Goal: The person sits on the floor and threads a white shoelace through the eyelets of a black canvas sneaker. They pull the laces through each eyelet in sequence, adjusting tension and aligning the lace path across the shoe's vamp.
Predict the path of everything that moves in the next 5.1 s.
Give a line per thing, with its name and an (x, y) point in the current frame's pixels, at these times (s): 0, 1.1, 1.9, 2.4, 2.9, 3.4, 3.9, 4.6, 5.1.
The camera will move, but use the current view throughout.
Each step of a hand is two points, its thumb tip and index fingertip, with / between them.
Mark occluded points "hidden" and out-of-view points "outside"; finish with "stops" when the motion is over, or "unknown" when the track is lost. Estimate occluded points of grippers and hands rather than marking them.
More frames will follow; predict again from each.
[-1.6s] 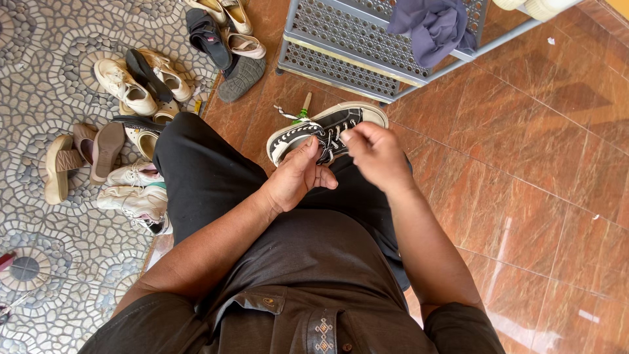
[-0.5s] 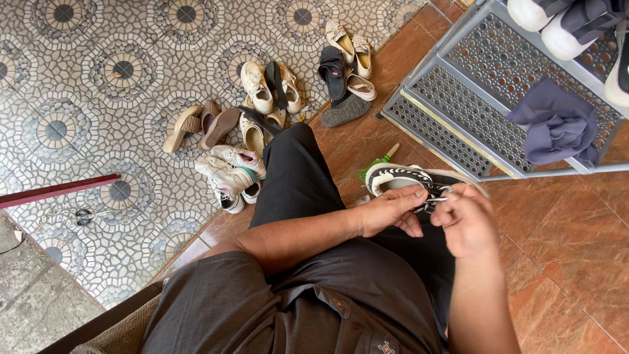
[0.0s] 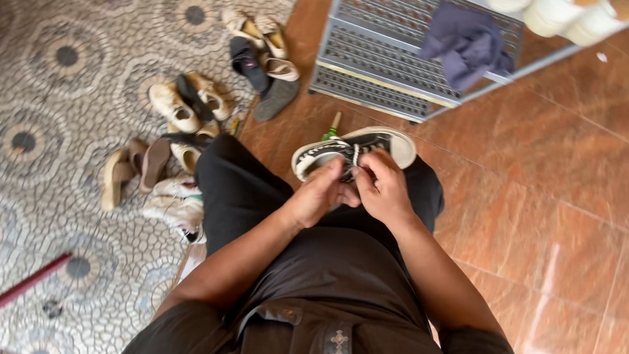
black canvas sneaker: (352, 153) (364, 162) (363, 165) (355, 160) (369, 188) (362, 160) (355, 156) (352, 163) (348, 155)
white shoelace: (356, 157) (354, 151) (361, 162) (356, 145) (387, 140) (354, 169) (345, 156) (346, 175) (341, 170)
left hand: (334, 162)/(354, 168) (343, 177)/(364, 180) (343, 171)/(367, 165) (340, 167)/(363, 161) (344, 195)/(359, 181) (345, 181)/(358, 167) (342, 171)/(351, 168) (337, 157)/(344, 169) (332, 147)/(333, 167)
right hand: (356, 166)/(360, 165) (355, 177)/(365, 173) (372, 164)/(372, 164) (358, 164)/(364, 163) (422, 105)/(417, 111) (362, 174)/(360, 170) (355, 174)/(359, 174) (345, 199)/(350, 202) (338, 199)/(342, 204)

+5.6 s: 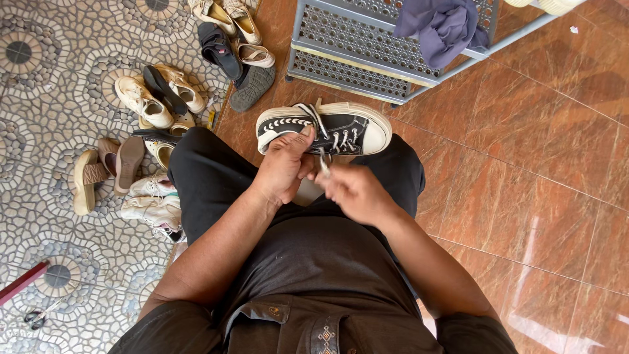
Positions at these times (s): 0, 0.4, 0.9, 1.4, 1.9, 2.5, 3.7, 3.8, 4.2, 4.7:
black canvas sneaker: (324, 130) (318, 125) (315, 123) (320, 131) (316, 132) (335, 136) (343, 170) stops
white shoelace: (325, 150) (325, 144) (319, 162) (325, 141) (325, 143) (336, 173) (346, 174) (348, 183) (353, 181) (351, 177)
left hand: (310, 127)/(313, 145) (307, 128)/(314, 145) (297, 122)/(303, 137) (308, 131)/(315, 146) (305, 133)/(315, 150) (325, 143)/(336, 154) (334, 155)/(335, 166) stops
right hand: (320, 182)/(314, 180) (336, 175)/(332, 160) (327, 206)/(334, 210) (328, 166)/(328, 160) (329, 164)/(332, 169) (339, 193)/(347, 200) (346, 200)/(351, 200) (346, 211)/(353, 213) (371, 188)/(367, 187) (359, 180)/(364, 177)

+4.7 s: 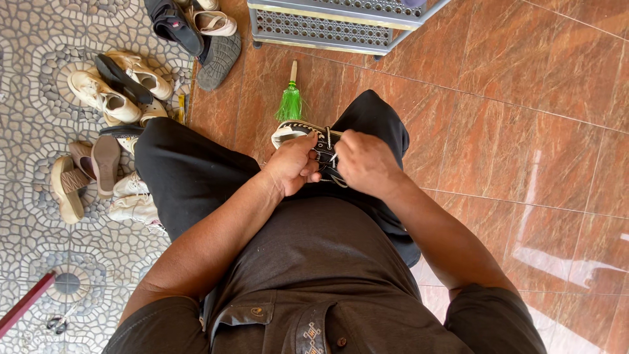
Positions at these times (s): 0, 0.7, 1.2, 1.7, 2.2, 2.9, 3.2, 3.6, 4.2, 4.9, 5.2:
black canvas sneaker: (321, 148) (330, 154) (330, 156) (330, 157) (332, 157) (336, 159) (336, 149) (340, 141) stops
white shoelace: (331, 155) (339, 157) (339, 159) (336, 160) (342, 157) (376, 128) (355, 143) (337, 138) (346, 138) (342, 144) (338, 157)
left hand: (314, 132)/(317, 146) (330, 152)/(330, 158) (328, 150)/(331, 153) (329, 148)/(332, 151) (328, 150)/(330, 156) (325, 153)/(327, 157) (338, 148)/(339, 151) (334, 160)/(338, 157) (324, 141)/(323, 150) (328, 138)/(330, 146) (325, 127)/(330, 135)
right hand: (340, 157)/(346, 154) (354, 148)/(354, 148) (347, 146)/(346, 149) (346, 152)/(344, 151) (360, 146)/(347, 130) (416, 100)/(415, 101) (373, 134)/(371, 136) (353, 153)/(352, 150) (351, 156)/(349, 159) (346, 155)/(342, 155) (343, 175)/(338, 181)

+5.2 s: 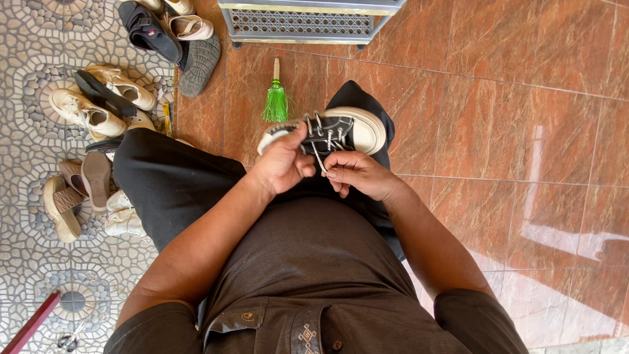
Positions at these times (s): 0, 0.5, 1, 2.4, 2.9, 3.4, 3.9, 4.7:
black canvas sneaker: (324, 134) (305, 116) (289, 104) (282, 115) (275, 100) (280, 113) (285, 117) (290, 130)
white shoelace: (320, 151) (305, 137) (299, 130) (294, 143) (280, 164) (303, 117) (312, 127) (310, 151)
left hand: (303, 122)/(310, 130) (290, 118)/(296, 133) (270, 115)/(280, 125) (272, 124)/(277, 142) (245, 104)/(259, 114) (279, 125)/(285, 144) (275, 124)/(287, 137) (281, 137)/(293, 149)
right hand: (327, 170)/(323, 176) (308, 160)/(304, 166) (313, 149)/(310, 137) (306, 171)/(314, 173) (297, 216)/(307, 214) (308, 133)/(315, 138) (325, 135)/(326, 136) (313, 173)/(320, 167)

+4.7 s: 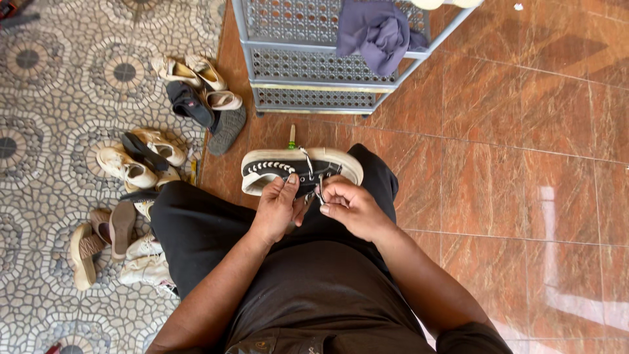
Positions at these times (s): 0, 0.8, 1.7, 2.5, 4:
black canvas sneaker: (301, 171) (315, 184) (303, 182) (276, 168) (288, 180)
white shoelace: (318, 189) (347, 202) (354, 202) (335, 190) (305, 186)
left hand: (293, 177)/(303, 187) (314, 190)/(312, 204) (303, 191)/(298, 206) (287, 187)/(280, 184) (279, 175)/(288, 182)
right hand: (321, 208)/(327, 203) (380, 197)/(368, 180) (427, 213)/(396, 176) (381, 185)/(364, 175) (317, 200)/(316, 200)

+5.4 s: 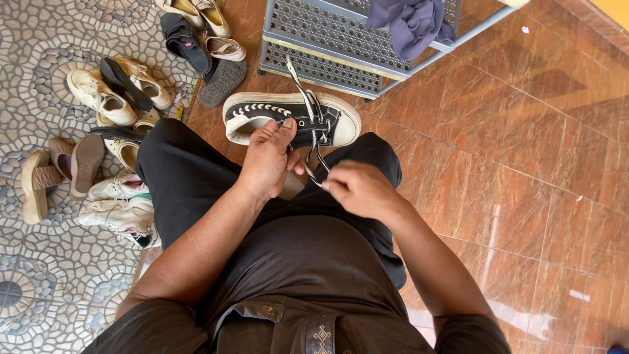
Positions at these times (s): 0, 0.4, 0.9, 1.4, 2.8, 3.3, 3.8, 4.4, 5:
black canvas sneaker: (293, 119) (300, 129) (274, 97) (296, 120) (307, 132) stops
white shoelace: (314, 148) (321, 141) (298, 109) (325, 131) (329, 152) (324, 148) (330, 141) (328, 148) (327, 152)
left hand: (290, 119)/(298, 131) (303, 128)/(304, 145) (254, 95)/(259, 110) (290, 123)/(296, 136) (294, 125)/(301, 133) (292, 123)/(299, 133) (300, 131)/(310, 139) stops
right hand: (326, 185)/(331, 187) (322, 159)/(325, 163) (330, 163)/(332, 163) (327, 139)/(337, 141) (330, 174)/(337, 174) (325, 178)/(330, 185) (327, 153)/(333, 154) (330, 158)/(334, 163) (327, 167)/(333, 165)

